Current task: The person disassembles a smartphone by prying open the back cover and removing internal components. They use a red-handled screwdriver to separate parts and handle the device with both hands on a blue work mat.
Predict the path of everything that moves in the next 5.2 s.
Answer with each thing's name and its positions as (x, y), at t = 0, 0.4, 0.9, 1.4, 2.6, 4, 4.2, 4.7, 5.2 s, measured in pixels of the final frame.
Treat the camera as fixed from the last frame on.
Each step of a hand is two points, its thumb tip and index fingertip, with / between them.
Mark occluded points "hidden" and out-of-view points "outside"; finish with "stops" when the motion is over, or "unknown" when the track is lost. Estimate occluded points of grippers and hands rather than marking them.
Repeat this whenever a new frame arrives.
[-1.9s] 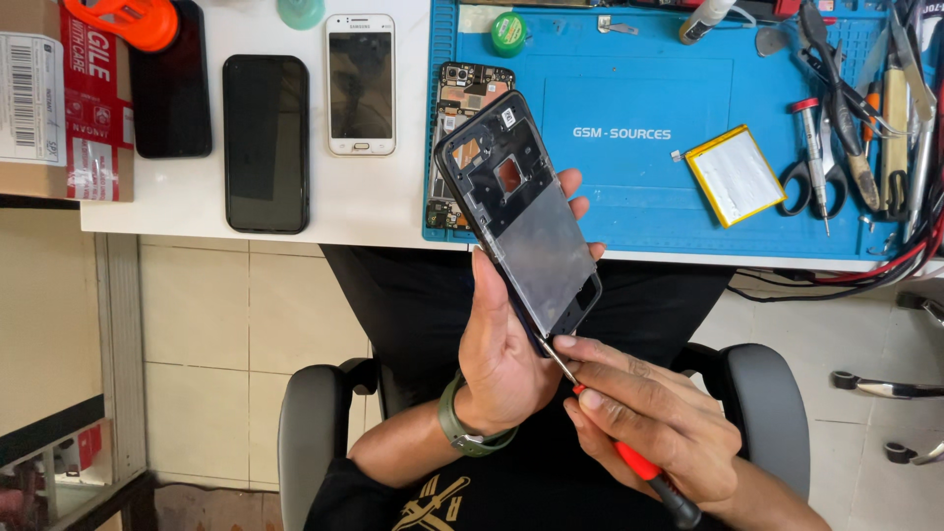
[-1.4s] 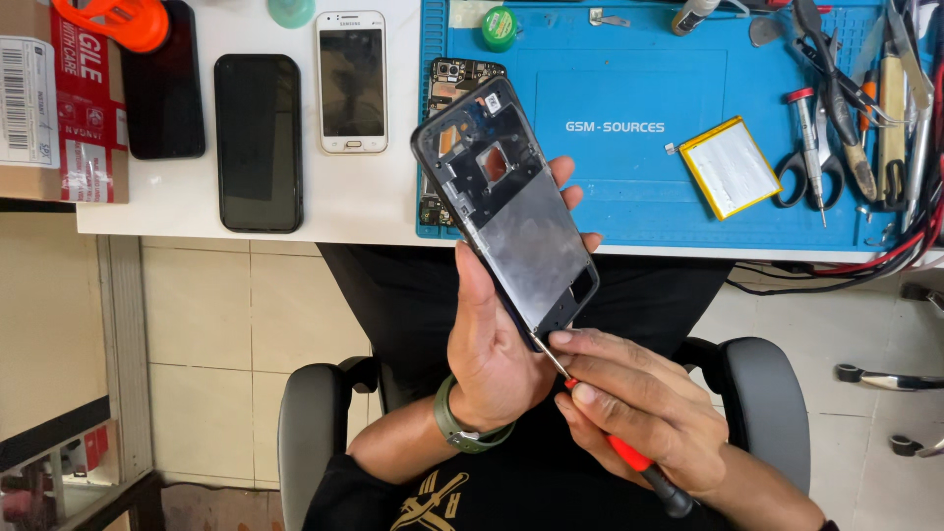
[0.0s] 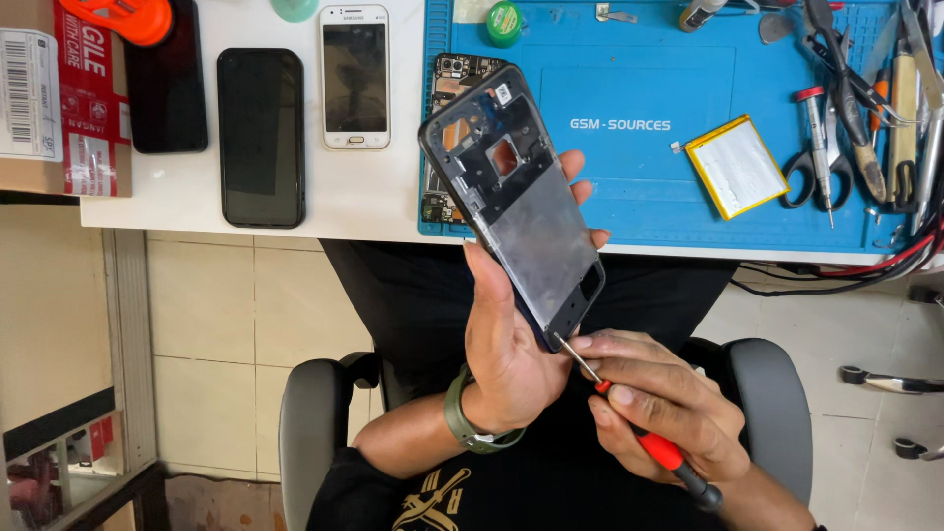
phone back housing with metal plate: (512, 207) (513, 205) (512, 195) (522, 195) (496, 188) (525, 197) (527, 194) (522, 198) (508, 198)
red-handled screwdriver: (646, 437) (642, 426) (634, 416) (631, 415) (621, 420) (623, 405) (622, 403) (631, 425) (628, 445)
left hand: (469, 262)/(541, 175) (476, 262)/(521, 176) (471, 252)/(537, 168) (478, 248)/(533, 171) (462, 254)/(519, 162) (506, 277)/(539, 183) (506, 276)/(539, 179) (493, 283)/(538, 180) (475, 282)/(527, 171)
right hand: (593, 411)/(613, 400) (587, 404)/(607, 392) (572, 394)/(592, 387) (570, 388)/(592, 383) (573, 400)/(593, 392) (569, 366)/(590, 352) (566, 363)/(588, 350) (568, 382)/(582, 366) (562, 400)/(580, 395)

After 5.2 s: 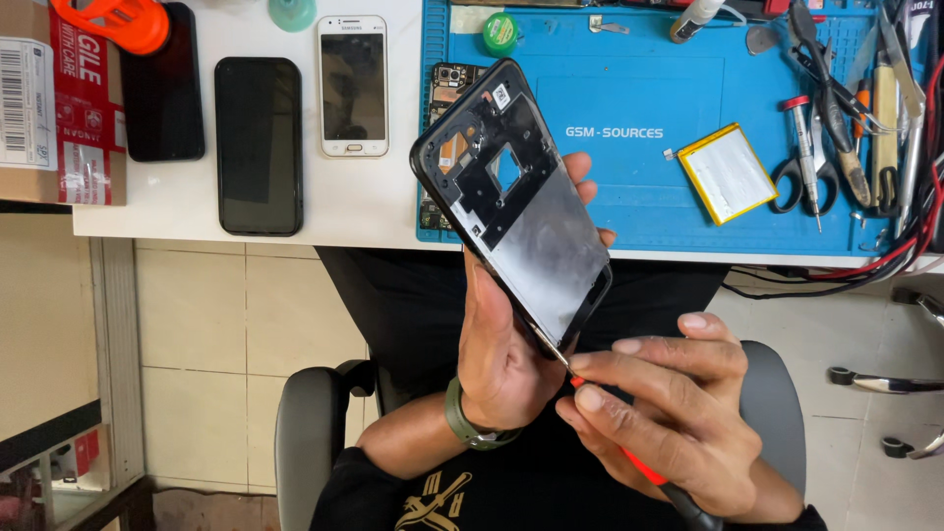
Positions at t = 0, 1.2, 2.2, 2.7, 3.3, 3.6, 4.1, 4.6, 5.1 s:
phone back housing with metal plate: (512, 207) (461, 205) (445, 292) (431, 283) (464, 242) (554, 266) (580, 252) (563, 278) (558, 276)
red-handled screwdriver: (631, 448) (604, 446) (657, 469) (660, 474) (816, 420) (727, 379) (719, 293) (709, 280) (692, 256)
left hand: (481, 288)/(529, 180) (441, 286)/(476, 182) (520, 422)/(562, 349) (437, 422)/(442, 235) (508, 311)/(546, 249) (576, 297)/(572, 260) (590, 276)/(613, 268) (574, 286)/(575, 261) (580, 286)/(602, 280)
right hand: (565, 405)/(584, 399) (555, 413)/(563, 406) (605, 435)/(590, 407) (607, 445)/(584, 405) (830, 439)/(779, 337) (694, 362)/(695, 339) (680, 285)/(677, 259) (671, 284)/(663, 249) (640, 275)/(622, 240)

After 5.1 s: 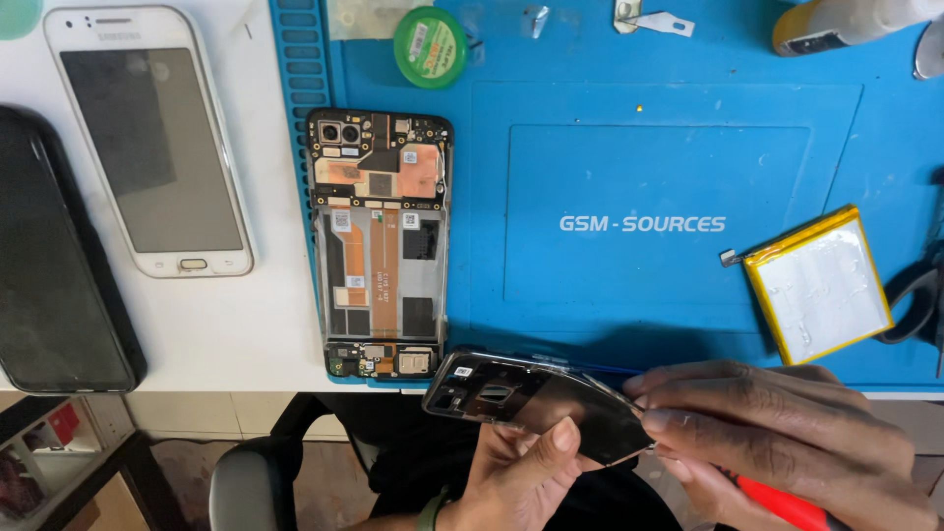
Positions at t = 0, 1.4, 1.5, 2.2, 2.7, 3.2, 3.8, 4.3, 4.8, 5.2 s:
red-handled screwdriver: (752, 488) (705, 437) (715, 440) (727, 441) (748, 457) (724, 445) (720, 447) (718, 448) (721, 446) (731, 449)
left hand: (569, 428)/(601, 416) (585, 443)/(569, 415) (587, 444)/(565, 426) (589, 448)/(576, 429) (584, 437)/(599, 421) (588, 446)/(590, 432) (585, 447)/(582, 432) (584, 445)/(583, 429) (584, 447)/(579, 432) (589, 453)/(577, 443)
right hand: (662, 476)/(639, 421) (620, 409)/(612, 391) (627, 405)/(619, 396) (634, 406)/(632, 394) (682, 484)/(640, 410) (631, 429)/(614, 400) (630, 420)/(619, 402) (630, 430)/(611, 397) (627, 424)/(613, 387) (661, 441)/(619, 391)

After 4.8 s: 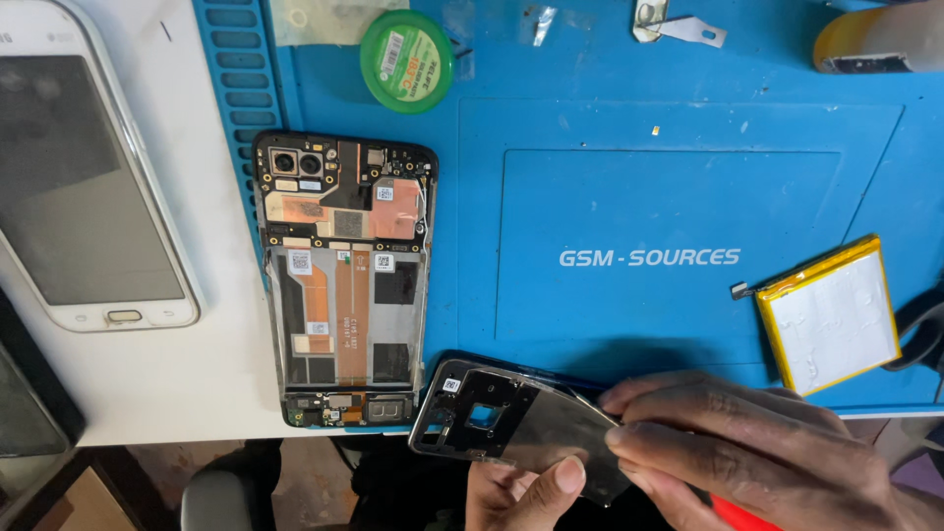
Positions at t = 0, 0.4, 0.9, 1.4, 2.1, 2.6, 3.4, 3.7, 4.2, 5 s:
red-handled screwdriver: (732, 509) (742, 512) (805, 525) outside outside outside outside outside outside outside
left hand: (576, 473)/(569, 452) (580, 475)/(566, 459) (570, 473)/(576, 456) (567, 474)/(561, 458) (570, 472)/(557, 466) (576, 462)/(606, 464) (560, 479)/(548, 427) (565, 476)/(544, 424) (563, 473)/(529, 410) (566, 477)/(547, 428)
right hand: (629, 475)/(614, 437) (666, 496)/(620, 439) outside/(683, 471) outside/(700, 468) (752, 518)/(717, 474) (735, 521)/(700, 447) (699, 501)/(696, 462) (707, 505)/(693, 450) (721, 518)/(679, 455) (703, 519)/(677, 446)

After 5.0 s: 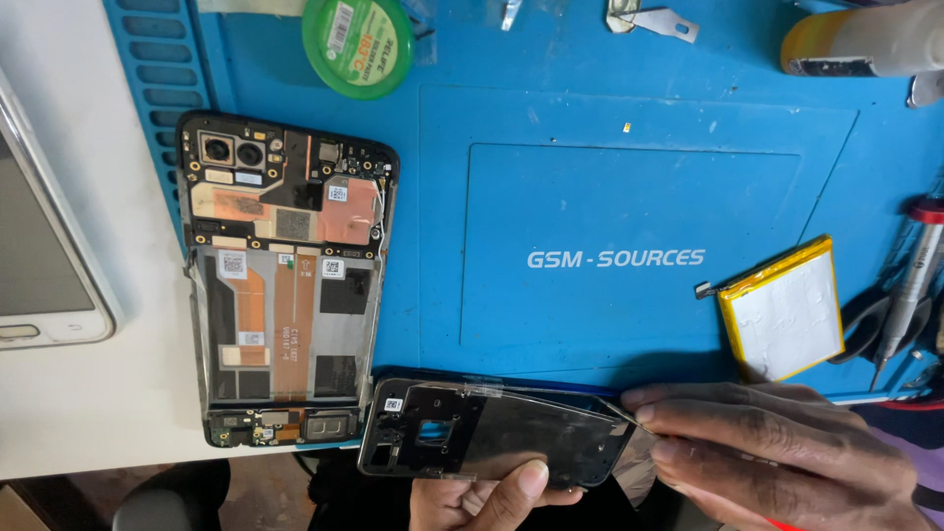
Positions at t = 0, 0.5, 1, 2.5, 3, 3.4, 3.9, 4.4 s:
phone back housing with metal plate: (496, 432) (488, 431) (494, 432) (474, 431) (487, 437) (490, 434) (480, 429) (475, 427)
red-handled screwdriver: (782, 524) (781, 524) (763, 522) (718, 523) (701, 516) (687, 510) (670, 502) (664, 515)
opened phone body with exposed circuits: (288, 280) (288, 280) (288, 280) (300, 272) (295, 287) (304, 286) (308, 284) (284, 202)
left hand: (534, 474)/(514, 424) (534, 471)/(522, 435) (539, 474)/(521, 429) outside (436, 497)/(453, 427) (430, 484)/(457, 430) (426, 478)/(453, 442) (426, 474)/(449, 445)
right hand: (669, 514)/(646, 445) (655, 505)/(627, 442) (650, 507)/(623, 443) (648, 504)/(600, 433) (647, 511)/(593, 441) (656, 521)/(606, 440) (637, 522)/(582, 444) (608, 498)/(567, 442)

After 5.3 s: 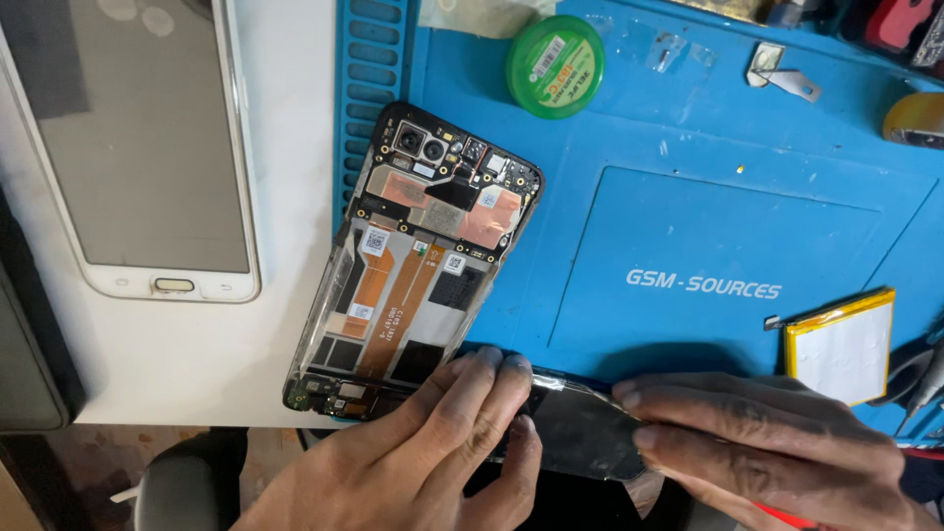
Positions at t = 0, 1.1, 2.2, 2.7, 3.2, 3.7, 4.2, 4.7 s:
phone back housing with metal plate: (549, 422) outside outside outside outside outside outside outside
red-handled screwdriver: (782, 515) outside stops
left hand: (510, 467)/(530, 448) outside outside outside outside outside outside outside

